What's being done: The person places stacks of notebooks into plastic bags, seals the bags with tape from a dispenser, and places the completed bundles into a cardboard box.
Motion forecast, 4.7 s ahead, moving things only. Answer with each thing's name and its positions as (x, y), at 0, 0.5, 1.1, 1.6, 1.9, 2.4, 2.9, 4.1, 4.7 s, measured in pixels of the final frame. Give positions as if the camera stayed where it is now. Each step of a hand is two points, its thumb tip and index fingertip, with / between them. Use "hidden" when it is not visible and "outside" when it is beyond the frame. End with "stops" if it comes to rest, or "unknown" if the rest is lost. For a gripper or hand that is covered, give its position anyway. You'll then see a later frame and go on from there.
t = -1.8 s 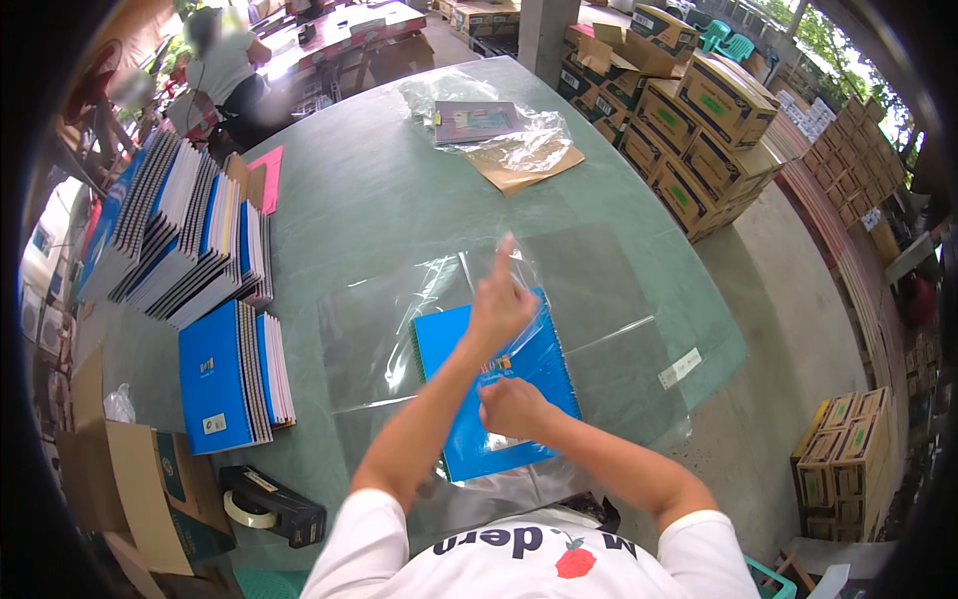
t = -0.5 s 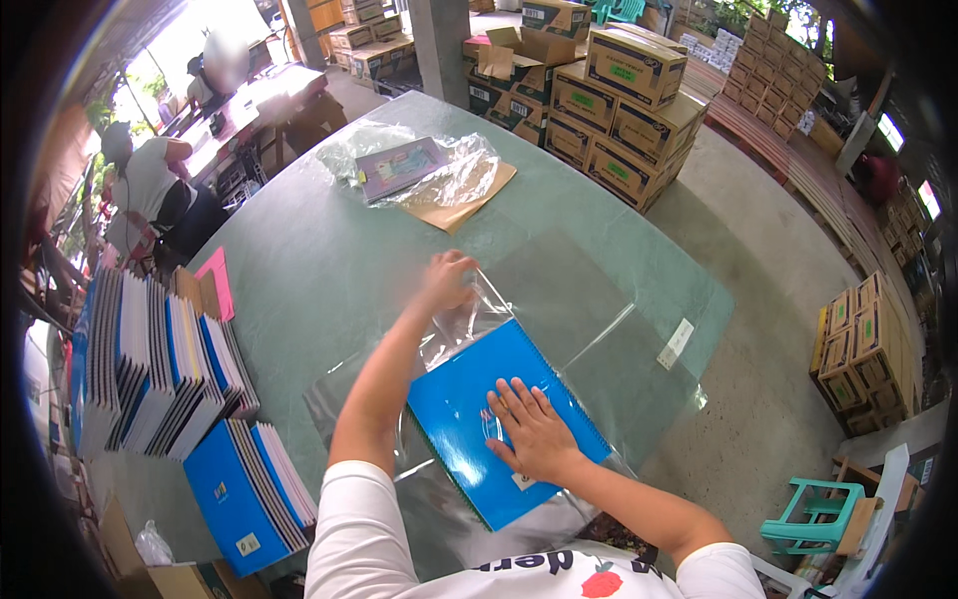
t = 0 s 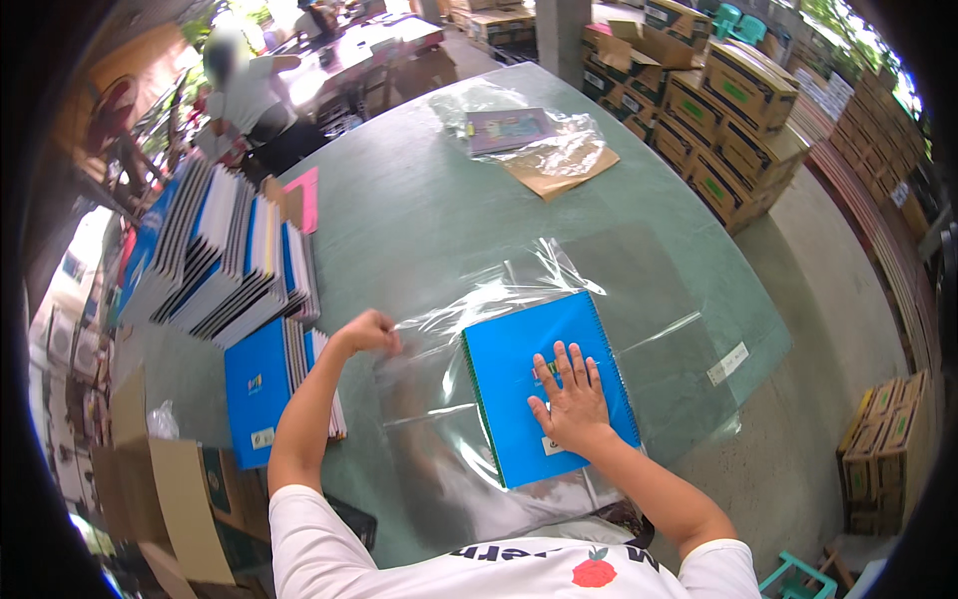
clear plastic wrapping sheet: (516, 389) (517, 395) (531, 398) (549, 381) (541, 390) (547, 383) (549, 385) (548, 386) (542, 391)
left hand: (398, 342)/(394, 344) (431, 408)/(428, 403) (500, 391)/(489, 400) (560, 399)/(548, 400) (561, 404)/(549, 403) (540, 395)/(536, 394) (332, 542)/(335, 538) (544, 345)/(548, 365) (535, 397)/(505, 400)
right hand: (531, 402)/(538, 359) (541, 398)/(530, 351) (550, 425)/(521, 351) (524, 291)/(529, 254) (446, 311)/(420, 276) (572, 387)/(552, 373) (566, 387)/(551, 356) (551, 406)/(535, 312) (549, 273)/(559, 236)

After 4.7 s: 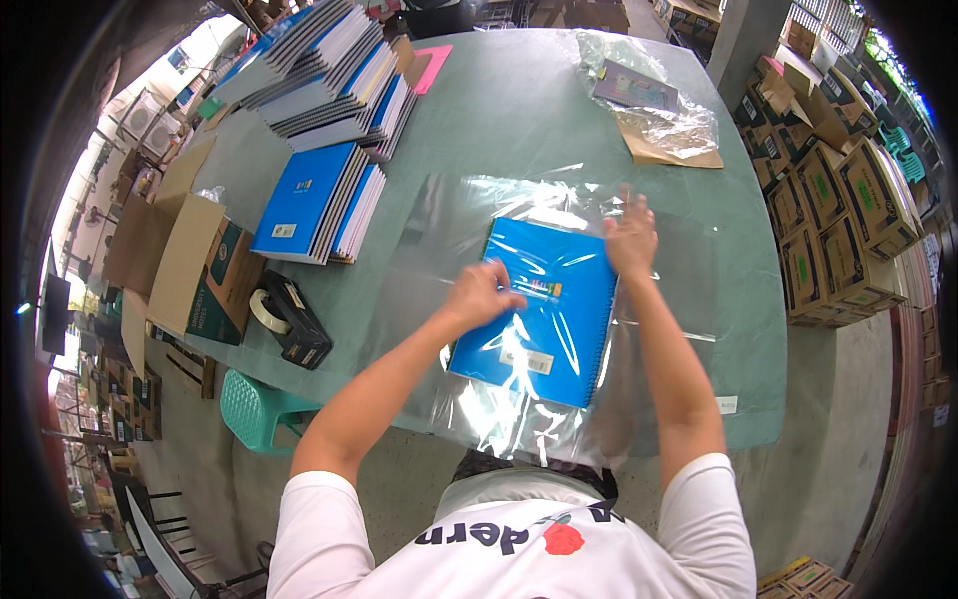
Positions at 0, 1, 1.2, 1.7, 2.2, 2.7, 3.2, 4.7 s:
stack of spiral notebooks with blue and maroon covers: (537, 310) (527, 315) (520, 321) (539, 329) (528, 322) (517, 319) (512, 319) (525, 315)
clear plastic wrapping sheet: (534, 317) (540, 304) (536, 307) (538, 325) (528, 314) (520, 307) (503, 312) (531, 289)
left hand: (523, 316)/(497, 305) (314, 172)/(422, 172) (432, 184)/(428, 163) (458, 313)/(488, 287) (493, 305)/(476, 299) (447, 195)/(450, 109) (512, 175)/(473, 156) (482, 292)/(491, 258)
right hand: (599, 220)/(625, 193) (601, 358)/(623, 269) (594, 353)/(641, 258) (605, 352)/(643, 309) (561, 362)/(526, 333) (569, 362)/(541, 332) (577, 370)/(536, 333) (576, 278)/(601, 214)

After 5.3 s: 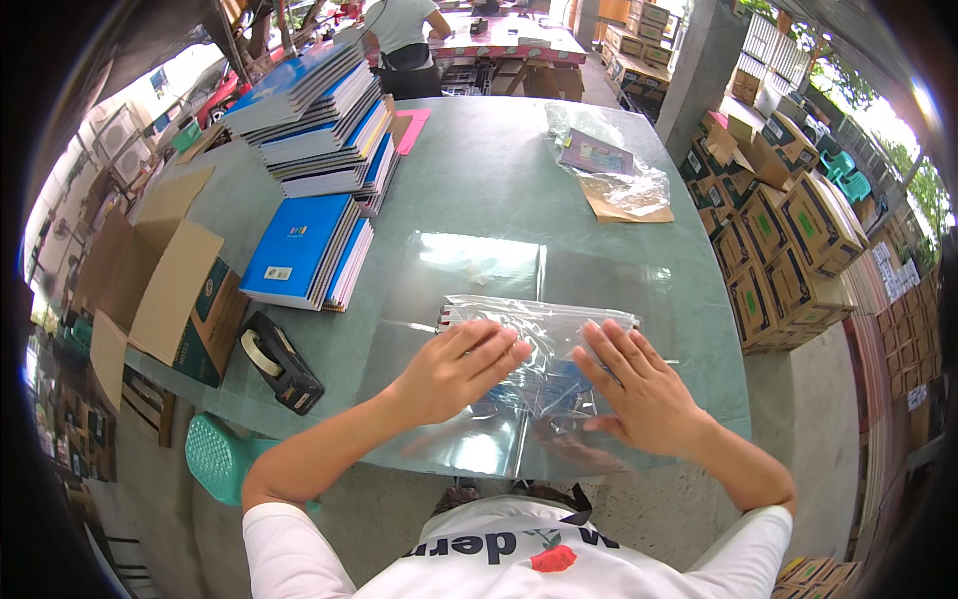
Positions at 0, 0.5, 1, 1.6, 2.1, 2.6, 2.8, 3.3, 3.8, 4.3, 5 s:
stack of spiral notebooks with blue and maroon covers: (539, 347) (529, 338) (505, 354) (529, 338) (525, 340) (550, 350) (566, 332) (524, 340) (539, 335) (529, 331) (527, 330)
clear plastic wrapping sheet: (539, 344) (529, 338) (507, 353) (529, 338) (526, 341) (550, 350) (558, 330) (524, 326) (540, 331) (532, 331) (527, 330)
left hand: (494, 369)/(517, 347) (489, 377)/(505, 355) (276, 367)/(282, 382) (517, 407)/(508, 396) (540, 372)/(521, 375) (634, 394)/(641, 386) (562, 392)/(565, 370) (438, 243)/(464, 273) (545, 392)/(554, 339) (489, 494)/(527, 467) (396, 353)/(405, 292)
right hand: (591, 410)/(581, 357) (557, 368)/(528, 293) (567, 364)/(527, 290) (563, 356)/(529, 287) (564, 361)/(518, 295) (498, 361)/(456, 279) (658, 371)/(649, 256) (610, 273)/(593, 282) (601, 381)/(625, 342) (591, 373)/(610, 327) (574, 387)/(584, 334)

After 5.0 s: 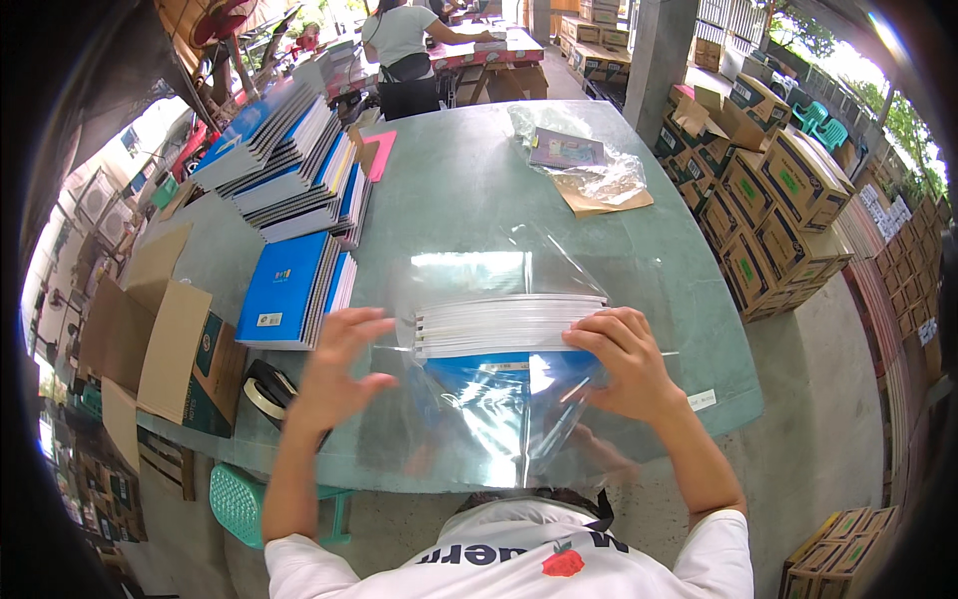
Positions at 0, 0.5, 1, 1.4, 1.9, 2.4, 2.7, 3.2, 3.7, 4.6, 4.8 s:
stack of spiral notebooks with blue and maroon covers: (512, 344) (513, 348) (514, 348) (514, 348) (514, 348) (518, 350) (515, 358) (514, 354) (492, 364) (506, 369) (521, 360)
clear plastic wrapping sheet: (512, 344) (512, 344) (509, 342) (509, 333) (516, 330) (515, 347) (514, 356) (512, 354) (491, 365) (505, 370) (522, 361)
left hand: (389, 385)/(386, 327) (424, 374)/(410, 331) (459, 347)/(447, 338) (462, 339)/(461, 328) (471, 312)/(467, 299) (477, 377)/(487, 357) (483, 381)/(481, 385) (452, 392)/(460, 381) (280, 412)/(287, 419) (326, 429)/(319, 429) (537, 404)/(523, 397)
right hand: (569, 394)/(569, 341) (567, 398)/(568, 350) (576, 352)/(578, 337) (573, 327)/(573, 319) (570, 315)/(568, 295) (577, 382)/(563, 343) (535, 357)/(514, 318) (566, 357)/(522, 329) (568, 350)/(524, 326) (566, 345)/(526, 320) (560, 352)/(529, 329)

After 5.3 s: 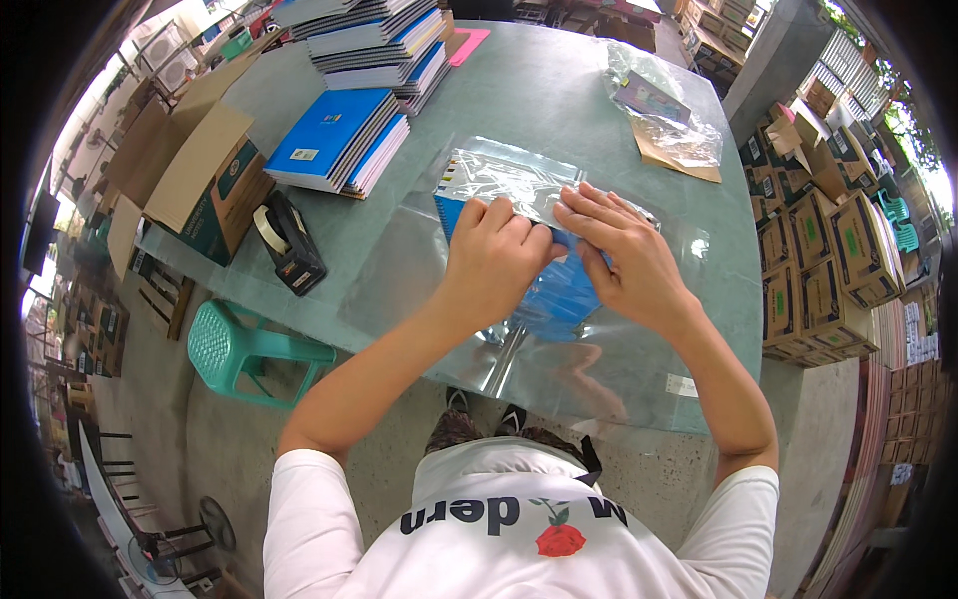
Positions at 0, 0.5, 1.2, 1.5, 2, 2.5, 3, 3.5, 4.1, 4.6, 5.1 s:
stack of spiral notebooks with blue and maroon covers: (546, 240) (504, 323) (701, 239) (710, 198) (690, 156) stops
clear plastic wrapping sheet: (546, 240) (504, 323) (701, 239) (711, 198) (690, 156) stops
stack of blue spiral notebooks: (329, 136) (329, 136) (329, 136) (329, 136) (329, 136) (329, 136) (343, 137) (417, 156) (536, 308) (560, 271) (555, 273)
left hand: (556, 257)/(529, 251) (405, 312)/(434, 339) (614, 206)/(637, 222) (561, 280)/(562, 271) (532, 290)/(530, 279) (315, 145)/(301, 140) (296, 140)/(306, 164) (360, 215)/(365, 180) (481, 317)/(488, 300) (488, 315)/(494, 291) (486, 311)/(487, 293)
right hand: (582, 249)/(559, 214) (634, 384)/(623, 354) (734, 319)/(716, 297) (690, 209)/(682, 209) (666, 161)/(659, 165) (551, 158)/(538, 179) (384, 134)/(408, 168) (445, 205)/(479, 191) (559, 381)/(624, 311) (585, 308)/(582, 326) (579, 319)/(586, 346)

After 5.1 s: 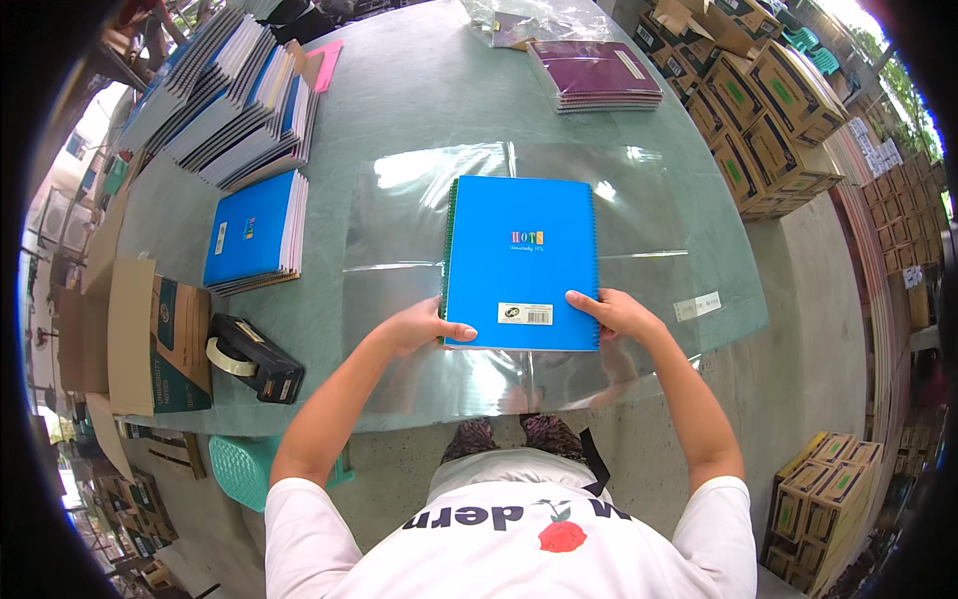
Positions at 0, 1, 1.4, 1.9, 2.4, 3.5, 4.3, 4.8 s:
clear plastic wrapping sheet: (519, 267) (527, 268) (522, 272) (536, 271) (518, 269) (486, 266) (501, 259) (497, 260)
left hand: (475, 335)/(463, 308) (635, 409)/(648, 396) (654, 401)/(665, 383) (642, 410)/(648, 398) (584, 395)/(562, 357) (494, 236)/(463, 203) (538, 242)/(588, 214) (537, 238)/(581, 217)
right hand: (567, 297)/(581, 312) (674, 373)/(676, 375) (713, 366)/(700, 376) (729, 307)/(670, 320) (677, 281)/(670, 286) (509, 302)/(521, 306) (586, 249)/(572, 243) (526, 264)/(543, 232)

